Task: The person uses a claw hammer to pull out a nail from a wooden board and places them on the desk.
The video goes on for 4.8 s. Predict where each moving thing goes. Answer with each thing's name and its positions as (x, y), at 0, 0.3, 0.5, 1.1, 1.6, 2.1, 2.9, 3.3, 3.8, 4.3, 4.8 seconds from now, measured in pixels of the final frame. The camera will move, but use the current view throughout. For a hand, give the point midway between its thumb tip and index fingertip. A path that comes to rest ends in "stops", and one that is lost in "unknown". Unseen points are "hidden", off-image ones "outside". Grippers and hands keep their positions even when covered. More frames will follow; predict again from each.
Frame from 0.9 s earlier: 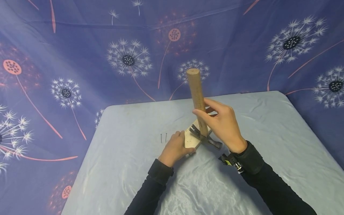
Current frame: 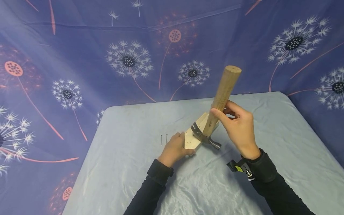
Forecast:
claw hammer with wooden handle: (218, 109) (220, 109) (220, 110) (221, 111) (220, 115) (221, 117) (219, 118) (217, 120) (214, 123) (207, 124) (191, 124)
small metal nail: hidden hidden hidden hidden (181, 128) (161, 132) (156, 139) stops
left hand: (191, 145) (193, 145) (191, 141) (192, 137) (182, 131) (160, 132) (156, 140) (165, 131) (200, 137) (204, 140) (189, 138)
right hand: (217, 107) (219, 109) (220, 109) (219, 110) (219, 113) (220, 115) (219, 117) (217, 118) (213, 124) (205, 127) (191, 125)

